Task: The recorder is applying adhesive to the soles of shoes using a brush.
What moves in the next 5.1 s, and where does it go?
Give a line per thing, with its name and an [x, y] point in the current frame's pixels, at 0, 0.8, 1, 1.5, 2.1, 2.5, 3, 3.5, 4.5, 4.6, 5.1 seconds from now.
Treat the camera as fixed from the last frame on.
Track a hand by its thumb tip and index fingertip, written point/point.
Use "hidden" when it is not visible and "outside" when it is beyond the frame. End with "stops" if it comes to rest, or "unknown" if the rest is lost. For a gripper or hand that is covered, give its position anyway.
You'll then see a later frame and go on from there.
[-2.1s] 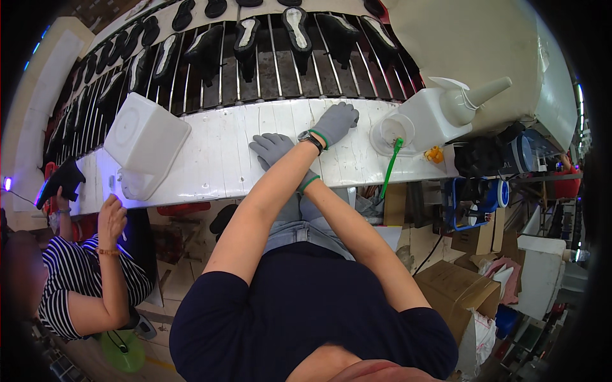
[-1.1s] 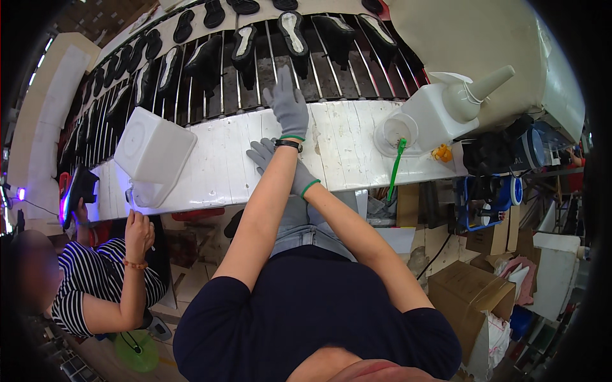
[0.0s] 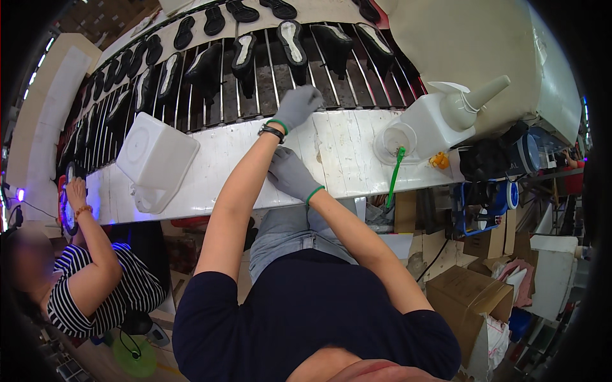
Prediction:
left hand: [321, 106]/[318, 104] [347, 120]/[344, 116] [326, 103]/[325, 97] [344, 136]/[343, 133] [345, 139]/[342, 136] [342, 136]/[340, 132] [344, 137]/[342, 133] [352, 140]/[348, 137] [360, 128]/[357, 131] [359, 126]/[356, 129] [359, 124]/[358, 125]
right hand: [269, 170]/[267, 162] [266, 179]/[258, 158] stops

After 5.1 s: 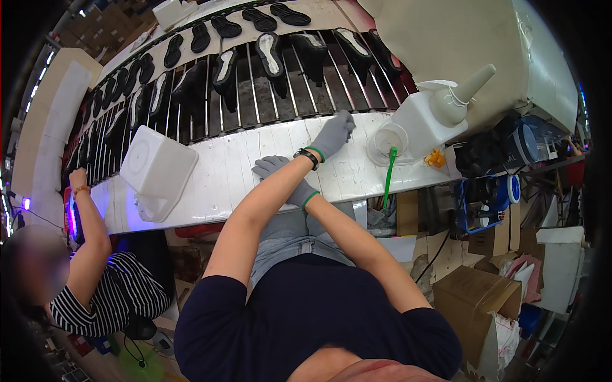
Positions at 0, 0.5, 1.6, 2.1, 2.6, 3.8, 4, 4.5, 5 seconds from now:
left hand: [354, 129]/[354, 129] [352, 147]/[354, 144] [350, 144]/[346, 141] [350, 136]/[343, 132] [362, 129]/[356, 127] [312, 107]/[311, 88] [334, 119]/[328, 117] [324, 114]/[319, 109] [290, 122]/[289, 116]
right hand: [264, 188]/[256, 168] [265, 185]/[259, 170] [266, 185]/[258, 166] [267, 187]/[258, 167] [269, 185]/[261, 167] [261, 188]/[250, 164] [265, 186]/[255, 166] [267, 187]/[255, 169] [280, 184]/[276, 181]

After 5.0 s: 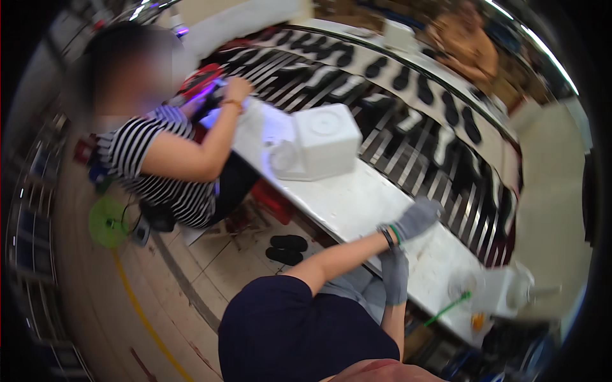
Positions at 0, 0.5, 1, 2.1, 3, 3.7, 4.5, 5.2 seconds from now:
left hand: [436, 217]/[439, 212] [446, 224]/[445, 218] [455, 224]/[459, 225] [443, 232]/[444, 232] [444, 243]/[446, 247] [418, 233]/[429, 242] [409, 235]/[421, 241] [413, 252]/[415, 255]
right hand: [388, 247]/[384, 241] [394, 255]/[382, 240] [389, 266]/[383, 244] [374, 281]/[375, 263] [391, 282]/[386, 261] [436, 245]/[421, 226] [425, 239]/[411, 225] [424, 242]/[411, 228]

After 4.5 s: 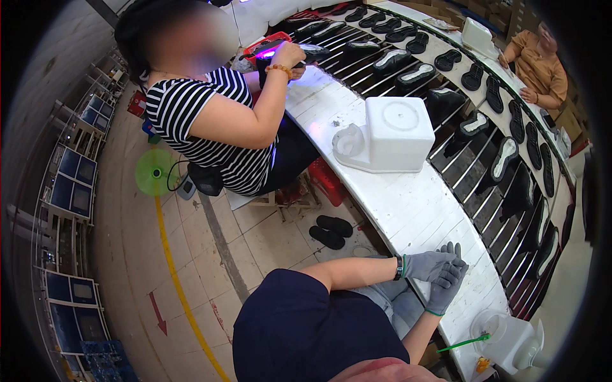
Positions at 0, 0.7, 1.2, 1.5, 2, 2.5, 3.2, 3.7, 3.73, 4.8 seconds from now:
black boot with white underside: [519, 192] [519, 192] [519, 192] [519, 192] [519, 192] [519, 192] [519, 192] [519, 192] [519, 192] [521, 209]
left hand: [454, 254]/[463, 265] [452, 274]/[452, 277] [453, 265]/[455, 274] [453, 264]/[454, 274] [454, 266]/[454, 276] [455, 266]/[456, 276] [457, 266]/[457, 276] [426, 243]/[440, 256] [425, 240]/[440, 253] [432, 239]/[445, 249]

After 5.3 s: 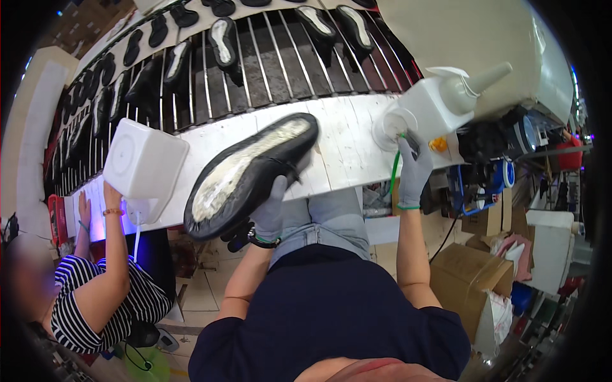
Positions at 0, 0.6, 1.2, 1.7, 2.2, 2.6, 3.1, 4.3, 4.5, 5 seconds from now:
black boot with white underside: [251, 177] [253, 191] [257, 195] [264, 196] [273, 197] [299, 194] [308, 196] stops
green brush: [396, 164] [417, 141] [405, 140] [402, 139] [407, 145] [367, 148] [334, 180] [337, 156] [336, 133] [338, 206]
left hand: [281, 179]/[263, 163] [280, 191]/[261, 176] [287, 196]/[265, 176] [291, 200]/[273, 176] [305, 197]/[282, 168] [314, 195]/[287, 167] [318, 194]/[285, 178] [318, 193]/[294, 187] [322, 194]/[288, 189] [322, 199]/[294, 190]
right hand: [393, 143]/[400, 130] [422, 155]/[423, 147] [411, 150]/[416, 146] [411, 150]/[413, 148] [412, 151]/[402, 148] [374, 164]/[366, 157] [347, 198]/[339, 183] [350, 167]/[345, 161] [347, 147]/[345, 140] [350, 212]/[342, 199]

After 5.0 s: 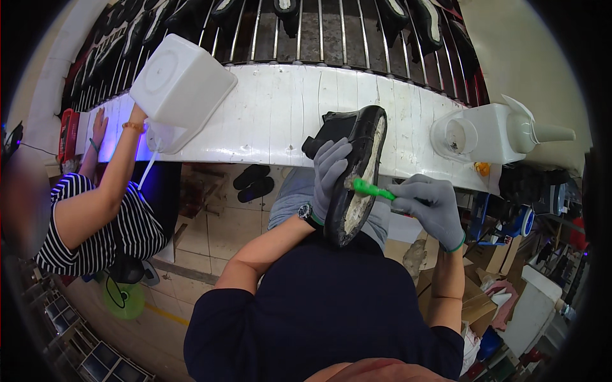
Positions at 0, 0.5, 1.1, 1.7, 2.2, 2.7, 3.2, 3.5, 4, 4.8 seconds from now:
black boot with white underside: [352, 172] [349, 169] [354, 168] [356, 173] [366, 144] [367, 141] [354, 125] [353, 125] [347, 126] [308, 134]
green brush: [375, 191] [386, 175] [382, 183] [375, 187] [392, 144] [384, 159] [436, 134] [461, 145] [466, 141] [457, 149]
left hand: [366, 180]/[345, 162] [363, 181]/[331, 150] [372, 172]/[360, 140] [361, 216]/[380, 148] [351, 183]/[378, 140] [350, 180]/[380, 139] [341, 162]/[353, 131] [344, 161]/[358, 131] [340, 166]/[355, 133] [276, 112]/[305, 108]
right hand: [394, 205]/[391, 189] [404, 195]/[400, 183] [403, 200]/[401, 183] [411, 199]/[409, 175] [431, 158]/[429, 139] [434, 163]/[429, 146] [462, 157]/[459, 141] [469, 168]/[464, 150] [469, 162]/[467, 149] [459, 163]/[463, 162]

